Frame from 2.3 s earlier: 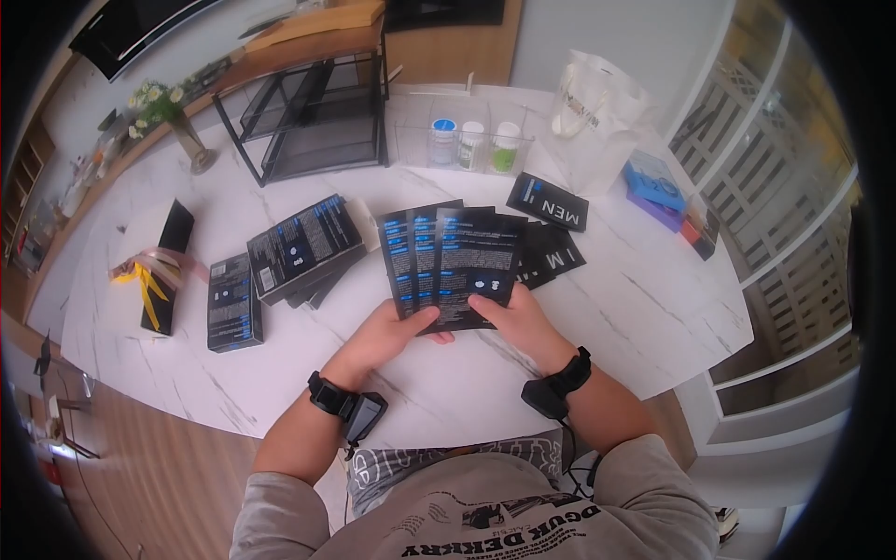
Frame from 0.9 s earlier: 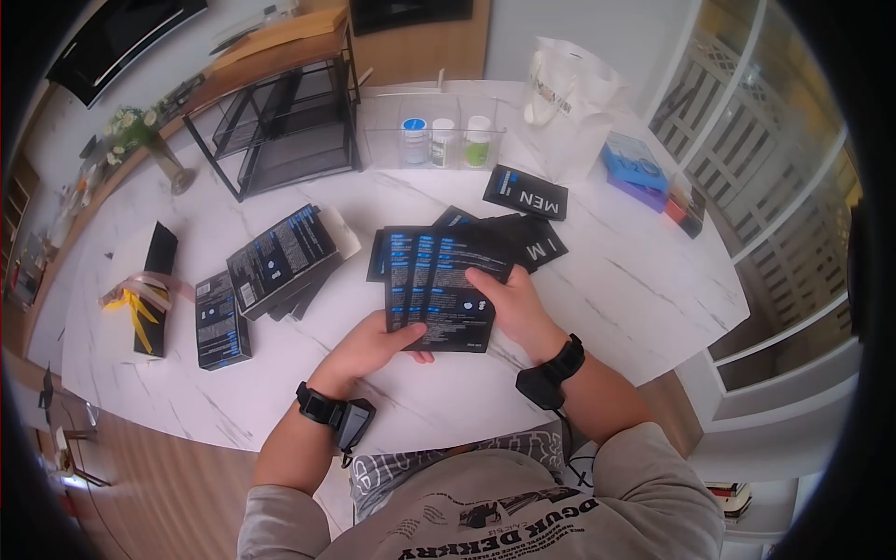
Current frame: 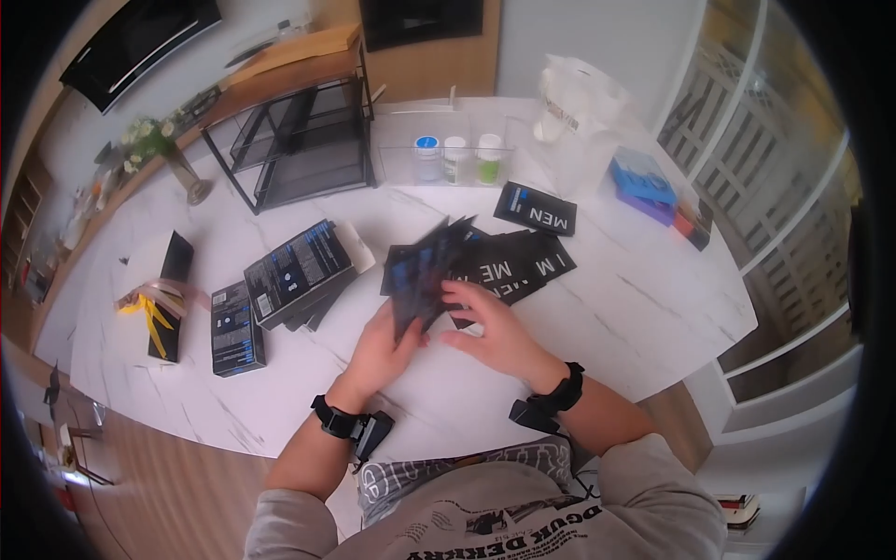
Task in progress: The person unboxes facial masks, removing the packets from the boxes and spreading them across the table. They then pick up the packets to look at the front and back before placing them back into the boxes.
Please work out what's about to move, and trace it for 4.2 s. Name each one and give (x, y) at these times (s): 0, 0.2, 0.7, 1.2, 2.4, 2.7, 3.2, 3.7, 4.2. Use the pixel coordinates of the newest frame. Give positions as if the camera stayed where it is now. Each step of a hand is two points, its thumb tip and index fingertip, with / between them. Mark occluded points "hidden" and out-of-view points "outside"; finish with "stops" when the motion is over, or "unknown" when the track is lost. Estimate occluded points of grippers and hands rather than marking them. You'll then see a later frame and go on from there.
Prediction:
first bunch of black mask packets: (424, 276) (461, 279) (450, 306) (452, 299) (483, 262) (493, 259) (496, 257) (476, 276) hidden
black facial mask box with white flap: (300, 272) (300, 272) (300, 272) (300, 272) (309, 264) (330, 261) (409, 294) (419, 296) (403, 295)
left hand: (424, 328)/(423, 299) (448, 364)/(446, 299) (423, 333)/(428, 298) (421, 330)/(427, 298) (296, 318)/(275, 243) (313, 322)/(295, 226) (383, 355)/(381, 266) (400, 354)/(387, 269) (386, 360)/(364, 272)
right hand: (445, 328)/(445, 287) (449, 325)/(444, 300) (460, 322)/(453, 303) (459, 313)/(450, 295) (503, 267)/(496, 273) (522, 262)/(514, 263) (506, 267)/(497, 273) (494, 280)/(489, 261) (489, 293)/(480, 276)

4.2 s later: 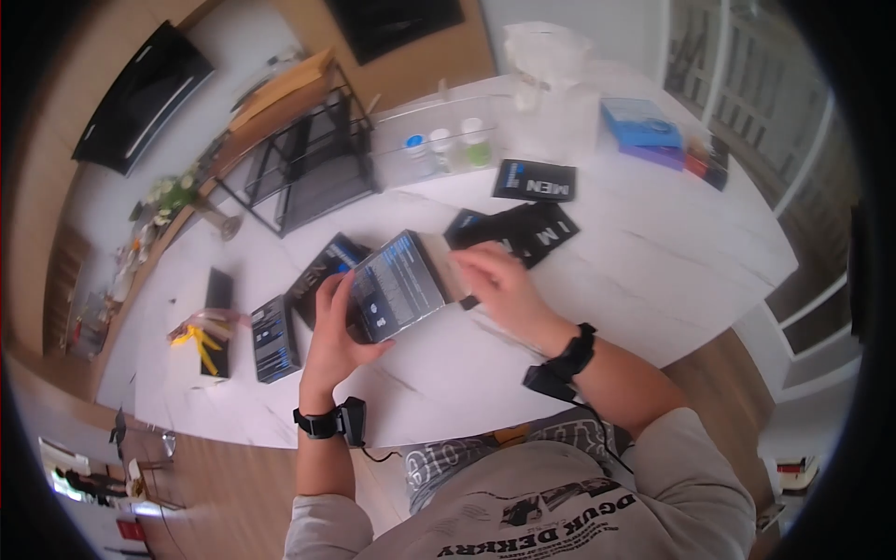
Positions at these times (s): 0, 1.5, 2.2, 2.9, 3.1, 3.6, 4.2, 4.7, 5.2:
black facial mask box with white flap: (396, 287) (307, 289) stops
second bunch of black mask packets: hidden (410, 267) (382, 296) (358, 281) (368, 285) (386, 283) (388, 267) stops
left hand: (386, 347)/(351, 272) (406, 327)/(409, 322) (397, 306)/(386, 286) (381, 302)/(385, 287) (392, 309)/(399, 297) (397, 305)/(414, 304) (397, 303)/(403, 292) (404, 318)/(413, 304) (405, 316)/(410, 304)
right hand: (465, 272)/(453, 258) (459, 272)/(457, 227) (453, 276)/(433, 264) (434, 257)/(446, 229) (416, 288)/(418, 266) (431, 279)/(426, 268) (441, 279)/(438, 269) (440, 291)/(438, 265) (439, 290)/(436, 266)

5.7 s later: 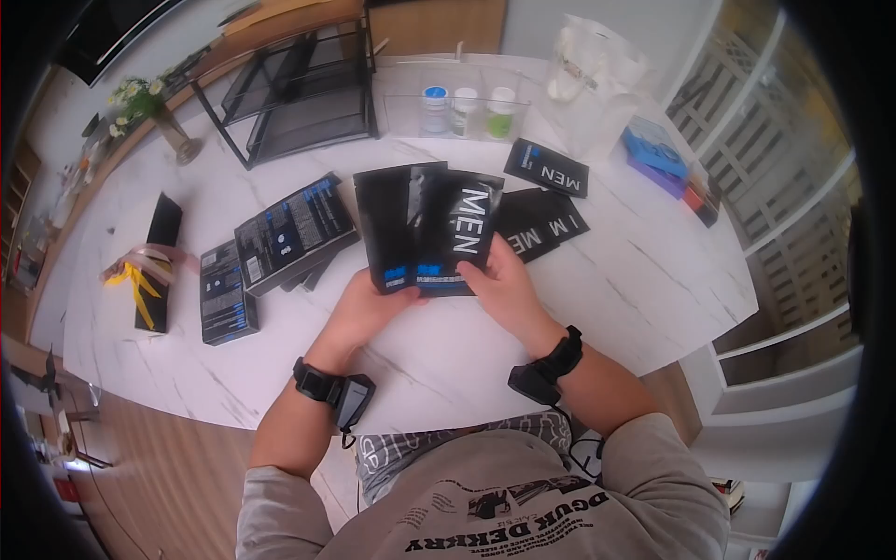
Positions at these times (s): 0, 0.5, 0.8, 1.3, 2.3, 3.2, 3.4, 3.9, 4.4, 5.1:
second bunch of black mask packets: (426, 231) (391, 207) (396, 208) (394, 207) (396, 212) (407, 216) (419, 215) (422, 217) (426, 214) (429, 216)
left hand: (414, 292)/(421, 278) (396, 267)/(400, 249) (396, 266)/(399, 249) (396, 266)/(401, 250) (394, 269)/(399, 248) (397, 276)/(411, 245) (395, 271)/(405, 244) stops
right hand: (459, 264)/(459, 237) (496, 231)/(508, 201) (483, 265)/(494, 229) (478, 276)/(491, 242) (512, 223)/(519, 203) (456, 259)/(510, 187) (476, 244)/(527, 181) (460, 260)/(455, 241) (474, 249)/(464, 241) (474, 249)/(466, 239)

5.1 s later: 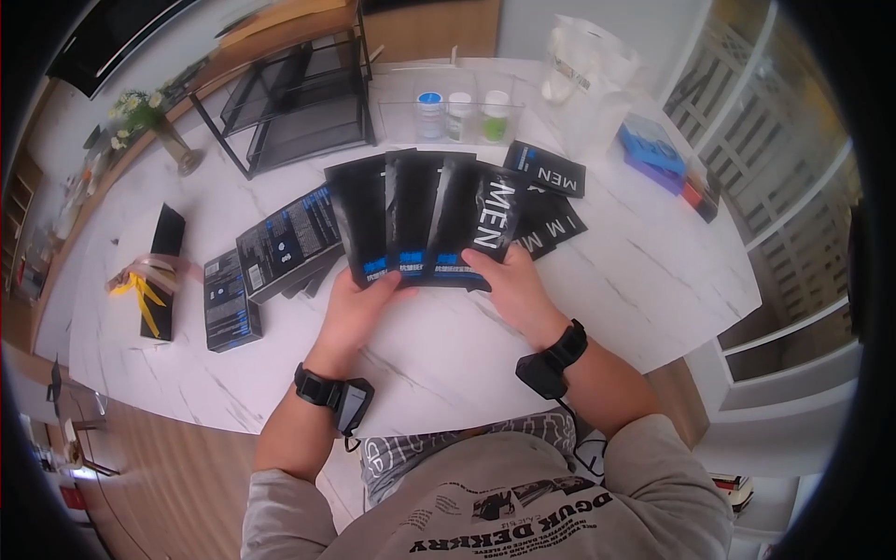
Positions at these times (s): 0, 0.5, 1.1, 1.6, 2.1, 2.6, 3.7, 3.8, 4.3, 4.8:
second bunch of black mask packets: (424, 221) (424, 221) (425, 223) (434, 240) (443, 235) (427, 253) (437, 234) (439, 233) (442, 235) (429, 266)
left hand: (395, 273)/(400, 255) (394, 276)/(399, 255) (397, 277)/(403, 257) (416, 294)/(427, 272) (431, 320)/(432, 263) (419, 292)/(434, 281) (410, 284)/(414, 259) (407, 282)/(411, 257) (398, 273)/(393, 246) (389, 269)/(413, 265)
right hand: (469, 252)/(461, 243) (467, 253)/(460, 243) (474, 250)/(462, 247) (456, 264)/(447, 251) (432, 301)/(430, 258) (452, 265)/(448, 240) unknown

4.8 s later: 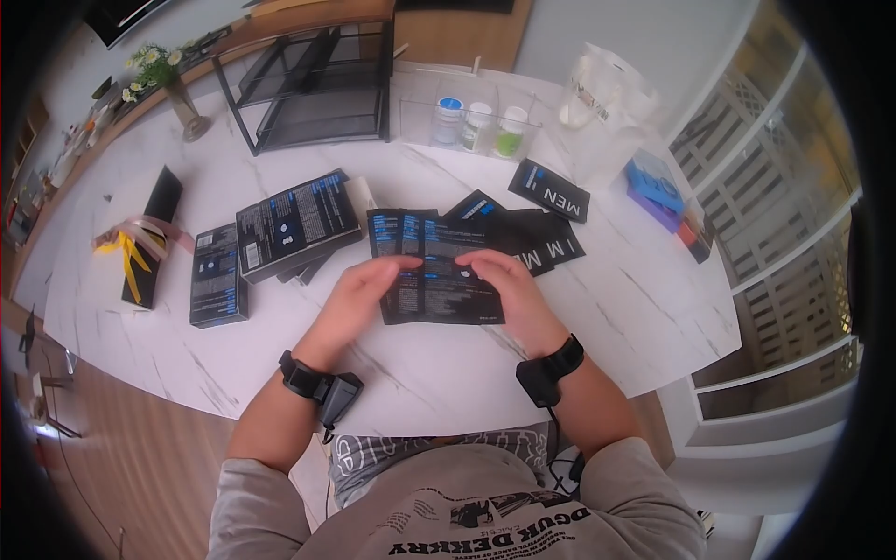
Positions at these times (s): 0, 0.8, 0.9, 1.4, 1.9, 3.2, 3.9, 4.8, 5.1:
second bunch of black mask packets: (434, 269) (438, 270) (438, 271) (434, 261) (435, 291) (445, 267) (451, 362) (456, 253) (479, 243)
left hand: (395, 266)/(417, 266) (387, 263)/(419, 270) (388, 264)/(418, 271) (402, 276)/(418, 269) (415, 308)/(424, 262) (426, 330)/(440, 318) (424, 334)/(441, 280) (406, 284)/(402, 258) (334, 242)/(327, 220)
right hand: (475, 268)/(458, 262) (477, 269)/(460, 269) (474, 273)/(459, 267) (467, 273)/(481, 217) (477, 290)/(475, 271) (455, 282)/(450, 265) (456, 340)/(457, 345) (465, 271)/(457, 261) (488, 258)/(476, 255)

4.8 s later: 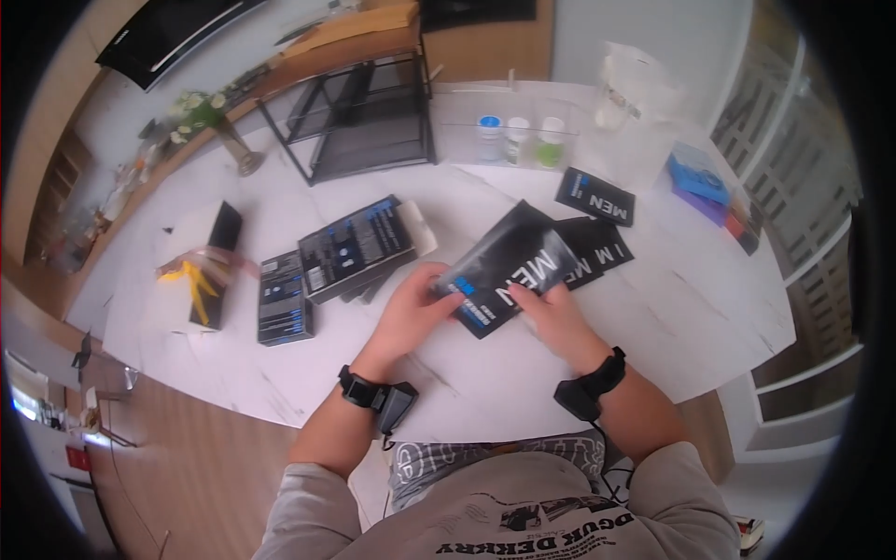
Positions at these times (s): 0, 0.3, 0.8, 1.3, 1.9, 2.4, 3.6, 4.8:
black facial mask box with white flap: (356, 246) (356, 246) (377, 230) (440, 263) (465, 262) (478, 262) (467, 249) (364, 238)
second bunch of black mask packets: (504, 267) (525, 256) (540, 249) (552, 242) (542, 244) hidden hidden hidden
left hand: (459, 299)/(455, 275) (390, 264)/(382, 245) (362, 281)/(354, 200) (411, 314)/(428, 225) (449, 314)/(451, 236) (451, 312)/(458, 232) (445, 309)/(430, 225) (295, 306)/(261, 275)
right hand: (513, 284)/(506, 275) (533, 270)/(523, 268) (549, 262)/(538, 251) (562, 252)/(551, 247) (558, 251)/(564, 230) (535, 277)/(530, 254) (533, 287)/(537, 233) (504, 300)/(498, 302)

